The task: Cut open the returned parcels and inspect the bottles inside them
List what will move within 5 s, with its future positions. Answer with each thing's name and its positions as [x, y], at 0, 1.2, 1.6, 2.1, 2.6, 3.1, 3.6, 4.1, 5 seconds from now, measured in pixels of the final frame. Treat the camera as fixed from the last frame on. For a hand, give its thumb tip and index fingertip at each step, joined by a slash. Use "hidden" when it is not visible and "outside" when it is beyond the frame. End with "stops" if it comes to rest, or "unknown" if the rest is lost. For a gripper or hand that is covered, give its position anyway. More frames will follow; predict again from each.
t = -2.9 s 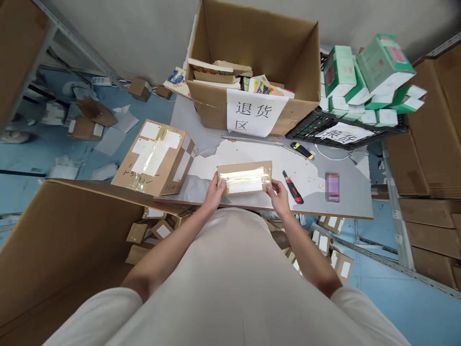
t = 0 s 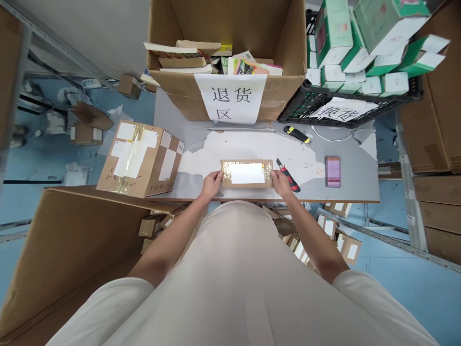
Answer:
red and black utility knife: [289, 177] [289, 177] [289, 177] [289, 177] [285, 171] [294, 160] [248, 169] [245, 167] [301, 169]
left hand: [222, 172]/[224, 176] [223, 170]/[225, 174] [219, 188]/[221, 178] [225, 186]/[225, 184] [225, 168]/[223, 178] [237, 187]/[235, 177] [234, 184]/[240, 179] stops
right hand: [271, 171]/[268, 175] [268, 170]/[266, 178] [270, 187]/[268, 178] [267, 185]/[266, 185] [277, 171]/[275, 172] [292, 167]/[292, 154] [250, 173]/[237, 166] [251, 172]/[234, 165] [311, 175]/[294, 166]

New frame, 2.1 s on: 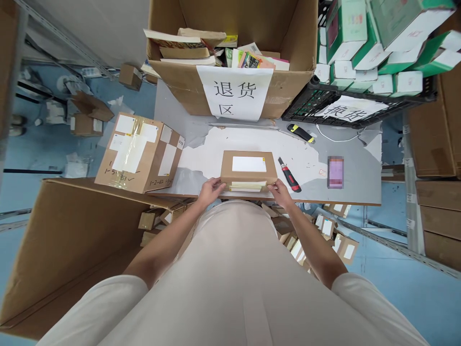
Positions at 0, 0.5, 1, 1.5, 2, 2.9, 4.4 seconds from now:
red and black utility knife: [290, 176] [287, 171] [296, 159] [245, 167] [241, 165] [301, 169] [289, 189]
left hand: [225, 184]/[225, 181] [226, 166]/[223, 176] [237, 186]/[236, 175] [235, 182]/[241, 177] [233, 181]/[241, 176] [233, 181]/[241, 176] [250, 181]/[248, 151]
right hand: [268, 185]/[267, 184] [279, 170]/[277, 171] [294, 167]/[295, 154] [251, 172]/[238, 164] [252, 170]/[235, 163] [314, 176]/[296, 166] [288, 194]/[284, 181]

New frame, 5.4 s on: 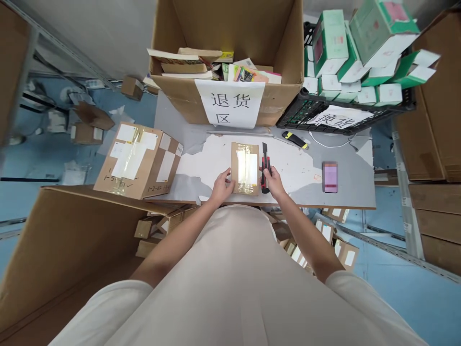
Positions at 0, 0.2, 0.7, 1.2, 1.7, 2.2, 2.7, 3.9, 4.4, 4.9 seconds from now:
red and black utility knife: [265, 169] [270, 183] [275, 179] [283, 165] [281, 177] [282, 177] [287, 181] [275, 184] [274, 190] [276, 166]
left hand: [234, 181]/[230, 167] [234, 169]/[227, 155] [224, 155]/[224, 152] [231, 176]/[222, 156] [249, 179]/[242, 154] [250, 176]/[241, 151] [251, 176]/[241, 151] [216, 180]/[220, 177] [223, 188]/[223, 185] [232, 179]/[229, 173]
right hand: [264, 170]/[261, 170] [267, 184]/[266, 185] [273, 177]/[272, 175] [277, 167]/[278, 164] [278, 176]/[277, 164] [281, 180]/[278, 167] [290, 187]/[284, 174] [267, 186]/[272, 183] [265, 191]/[272, 190] [268, 168]/[275, 170]

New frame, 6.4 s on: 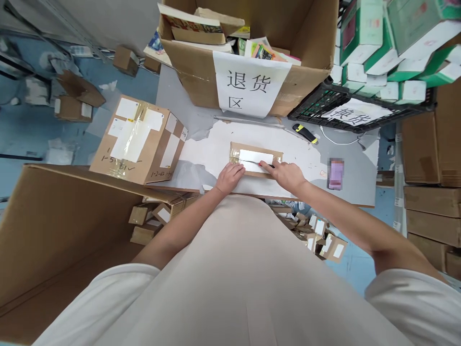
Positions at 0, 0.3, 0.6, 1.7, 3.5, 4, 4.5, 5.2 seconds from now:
red and black utility knife: [268, 166] [299, 173] [312, 178] [295, 178] hidden [271, 186] [292, 145] [298, 167]
left hand: [242, 174]/[246, 172] [243, 174]/[246, 172] [247, 178]/[248, 169] [258, 179]/[256, 148] [241, 167]/[239, 154] [254, 136]/[255, 129] [237, 160]/[226, 151] [256, 170]/[250, 139]
right hand: [278, 170]/[261, 162] [311, 178]/[290, 167] [311, 186]/[310, 173] [293, 181]/[291, 170] unknown

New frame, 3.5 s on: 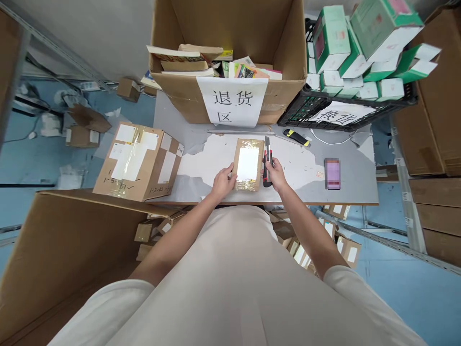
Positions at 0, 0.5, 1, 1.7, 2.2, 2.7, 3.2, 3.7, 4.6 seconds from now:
red and black utility knife: hidden [264, 192] [279, 152] [288, 172] [291, 168] [296, 182] [289, 175] [288, 177] [287, 183]
left hand: [234, 176]/[232, 164] [244, 146]/[245, 139] [230, 169]/[219, 162] [249, 178]/[241, 149] [248, 177]/[241, 149] [248, 175]/[240, 149] [248, 173]/[245, 163] [243, 179]/[246, 172] [225, 175]/[227, 150]

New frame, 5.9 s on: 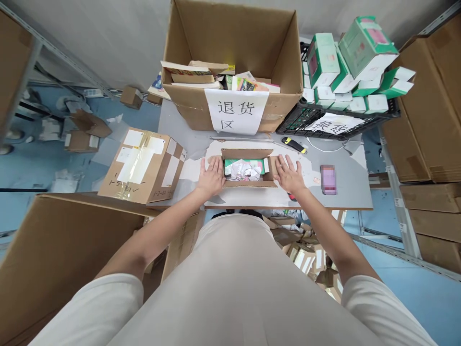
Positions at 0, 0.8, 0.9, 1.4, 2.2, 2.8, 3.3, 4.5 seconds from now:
small taped cardboard parcel: [247, 169] [247, 170] [246, 169] [245, 170] [244, 167] [240, 148] [242, 142] [242, 142]
green and white product carton: [246, 165] [241, 165] [241, 165] [245, 164] [240, 159] [250, 190] [247, 190] [244, 184]
left hand: [224, 178]/[223, 161] [235, 190]/[218, 158] [236, 189]/[219, 157] [235, 187]/[219, 158] [238, 186]/[225, 158] [235, 169]/[228, 144] [249, 203]/[249, 175] unknown
right hand: [276, 176]/[275, 161] [263, 167]/[258, 162] [260, 166]/[256, 161] [261, 174]/[255, 156] [247, 170]/[247, 148] [263, 200]/[257, 182] [253, 199]/[253, 178] [270, 198]/[276, 179]

